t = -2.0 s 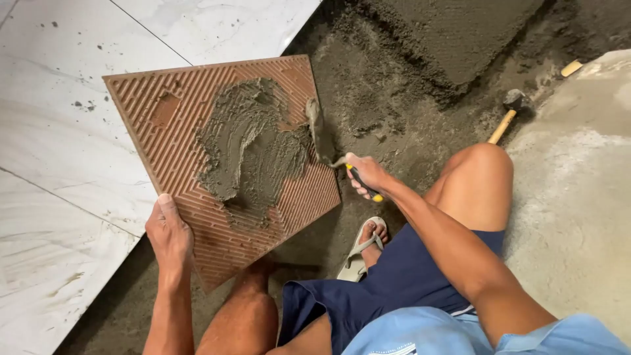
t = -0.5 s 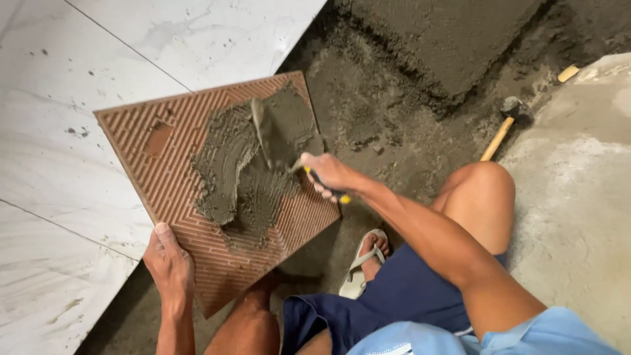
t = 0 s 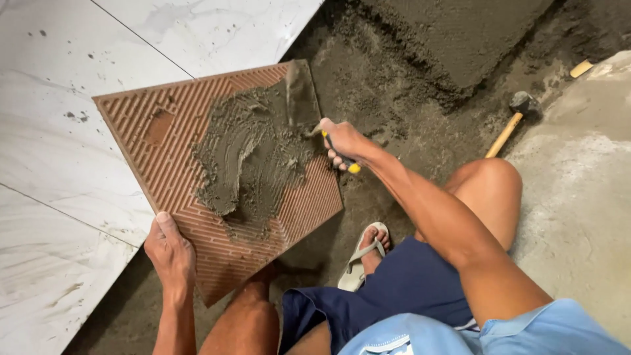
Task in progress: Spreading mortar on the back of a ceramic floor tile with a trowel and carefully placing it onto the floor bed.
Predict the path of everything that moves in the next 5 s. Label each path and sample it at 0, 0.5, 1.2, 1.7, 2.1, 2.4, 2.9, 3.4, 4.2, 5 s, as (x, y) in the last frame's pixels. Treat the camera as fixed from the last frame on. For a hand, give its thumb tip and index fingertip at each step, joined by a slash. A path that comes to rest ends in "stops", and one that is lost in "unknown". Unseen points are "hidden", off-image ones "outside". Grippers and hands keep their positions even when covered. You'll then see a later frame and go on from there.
ceramic tile with ribbed brown back: (233, 168) (232, 166) (233, 165) (231, 160) (225, 157) (230, 157) (230, 157) (236, 160) (256, 149) (246, 147)
trowel with yellow and black handle: (310, 126) (312, 137) (310, 195) (322, 171) (335, 190) (320, 231) (330, 212) (341, 205) (379, 202) (369, 208)
left hand: (162, 215)/(173, 243) (163, 215)/(175, 242) (162, 213)/(172, 240) (164, 215)/(181, 233) (158, 217)/(171, 219) (164, 214)/(175, 238) (162, 214)/(174, 236) (161, 211)/(169, 241) (168, 194)/(177, 228) (153, 190)/(164, 198)
right hand: (322, 120)/(329, 146) (322, 132)/(328, 157) (323, 192)/(334, 219) (335, 171)/(336, 194) (347, 189)/(349, 214) (336, 230)/(346, 258) (342, 212)/(348, 238) (353, 207)/(357, 236) (396, 209)/(403, 247) (378, 211)/(370, 241)

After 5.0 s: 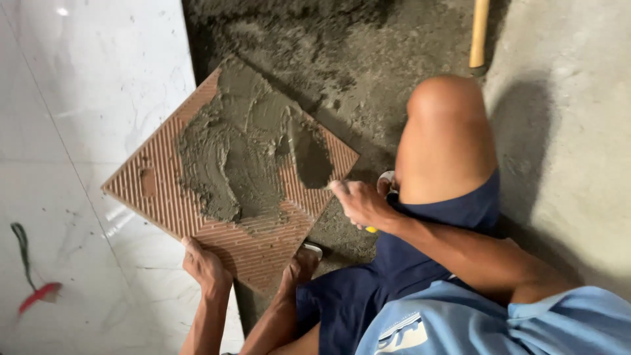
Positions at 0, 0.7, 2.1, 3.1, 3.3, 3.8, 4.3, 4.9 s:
ceramic tile with ribbed brown back: (236, 175) (242, 152) (234, 175) (229, 176) (230, 180) (222, 187) (224, 184) (233, 176)
trowel with yellow and black handle: (321, 177) (362, 124) (352, 141) (277, 208) (284, 153) (270, 252) (295, 225) (321, 228)
left hand: (184, 242)/(200, 243) (184, 207)/(207, 225) (199, 222)/(225, 224) (203, 215)/(227, 233) (193, 220)/(223, 235) (186, 225)/(215, 239) (194, 218)/(226, 228) (193, 219)/(225, 221)
right hand: (329, 177)/(343, 204) (387, 147)/(385, 134) (365, 135)/(374, 132) (281, 204)/(297, 197) (296, 149)/(309, 149) (280, 252)/(294, 234) (310, 231)/(321, 208) (332, 244)/(351, 219)

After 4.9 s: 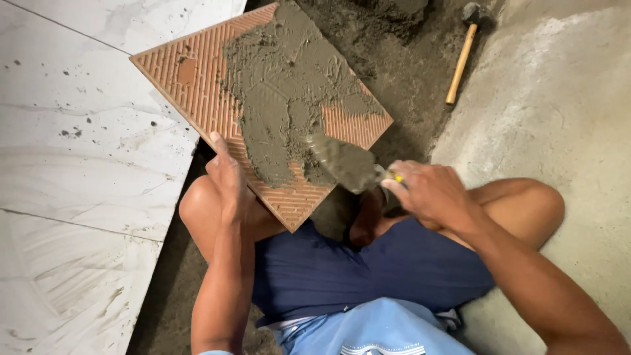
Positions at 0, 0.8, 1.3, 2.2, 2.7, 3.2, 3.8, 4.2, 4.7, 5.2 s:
trowel with yellow and black handle: (365, 173) (375, 129) (379, 123) (369, 96) (370, 68) (339, 68) (290, 51) (317, 28) (319, 33) (261, 87)
left hand: (219, 139)/(241, 157) (218, 138)/(237, 157) (218, 136)/(239, 159) (211, 113)/(230, 139) (215, 129)/(226, 145) (223, 112)/(246, 142) (217, 132)/(221, 167) (226, 131)/(232, 168) (228, 131)/(247, 169) (229, 130)/(245, 166)
right hand: (382, 184)/(392, 170) (389, 136)/(397, 135) (396, 127)/(405, 135) (385, 96)/(401, 100) (387, 62)/(392, 68) (349, 59)/(353, 77) (298, 43)/(307, 60) (322, 17)/(330, 36) (325, 22)/(337, 37) (274, 77)/(287, 89)

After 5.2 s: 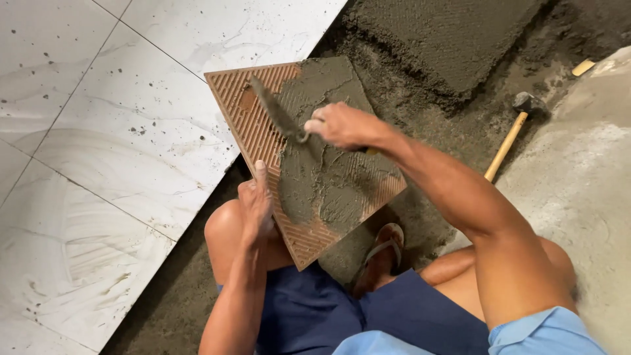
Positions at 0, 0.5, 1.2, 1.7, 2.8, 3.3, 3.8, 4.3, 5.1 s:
ceramic tile with ribbed brown back: (310, 152) (305, 152) (302, 152) (323, 151) (401, 161) (374, 158) (376, 159) (371, 168) (353, 161)
trowel with yellow and black handle: (296, 132) (316, 103) (303, 117) (451, 133) (451, 137) (415, 116) (389, 120) (351, 183) (366, 186)
left hand: (258, 162)/(263, 197) (268, 161)/(271, 197) (272, 163)/(273, 199) (290, 168)/(280, 194) (361, 179)/(362, 206) (331, 190)/(342, 209) (331, 180)/(346, 183) (335, 183)/(350, 185) (323, 179)/(345, 183)
right hand: (308, 127)/(319, 139) (322, 97)/(334, 112) (311, 113)/(329, 125) (474, 134)/(468, 156) (478, 143)/(470, 142) (427, 115)/(445, 134) (400, 124)/(413, 130) (366, 187)/(384, 192) (378, 196)/(404, 198)

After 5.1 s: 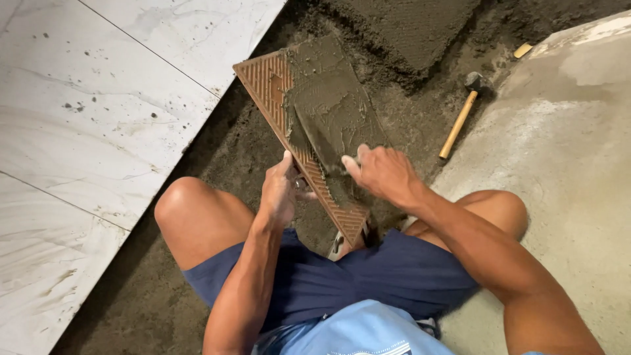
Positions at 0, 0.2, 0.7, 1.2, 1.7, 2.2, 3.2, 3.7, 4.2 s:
ceramic tile with ribbed brown back: (317, 130) (323, 127) (321, 122) (318, 129) (322, 121) (325, 113) (324, 113) (373, 125) (387, 98)
trowel with yellow and black handle: (331, 158) (334, 192) (356, 204) (341, 167) (341, 186) (389, 226) (409, 177) (461, 250) (362, 177)
left hand: (288, 149)/(310, 155) (290, 149)/(314, 153) (292, 143)/(307, 149) (291, 148)/(299, 150) (300, 143)/(319, 148) (300, 144)/(314, 145) (309, 140)/(321, 135) (359, 112)/(340, 137) (397, 92)/(386, 116)
right hand: (343, 166)/(369, 169) (347, 199)/(371, 201) (378, 211)/(396, 215) (365, 164)/(381, 177) (357, 197)/(375, 198) (410, 244)/(426, 242) (384, 209)/(410, 216) (462, 284)/(450, 292) (356, 198)/(364, 197)

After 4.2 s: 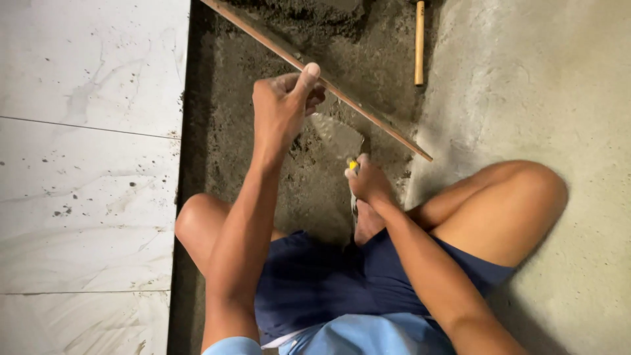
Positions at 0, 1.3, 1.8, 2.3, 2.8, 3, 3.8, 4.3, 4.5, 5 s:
ceramic tile with ribbed brown back: (314, 75) (301, 78) (302, 92) (282, 120) (276, 126) (276, 126) (262, 135) stops
trowel with yellow and black handle: (345, 148) (345, 188) (434, 143) (283, 118) (275, 118) (277, 107) (255, 96) (271, 95) (271, 119) (267, 90)
left hand: (317, 67)/(324, 90) (312, 76)/(309, 85) (283, 119)/(300, 131) (244, 152)/(271, 161) (246, 163)/(263, 166) (245, 164)/(264, 167) (228, 167)/(231, 161) (222, 166)/(230, 167) (217, 169)/(230, 169) (209, 167)/(229, 167)
right hand: (348, 170)/(357, 165) (363, 208)/(377, 223) (473, 188)/(468, 178) (301, 156)/(302, 133) (301, 158)/(303, 137) (299, 149)/(302, 131) (274, 95)/(277, 87) (284, 79)/(289, 86) (284, 99)/(293, 108) (276, 70)/(285, 82)

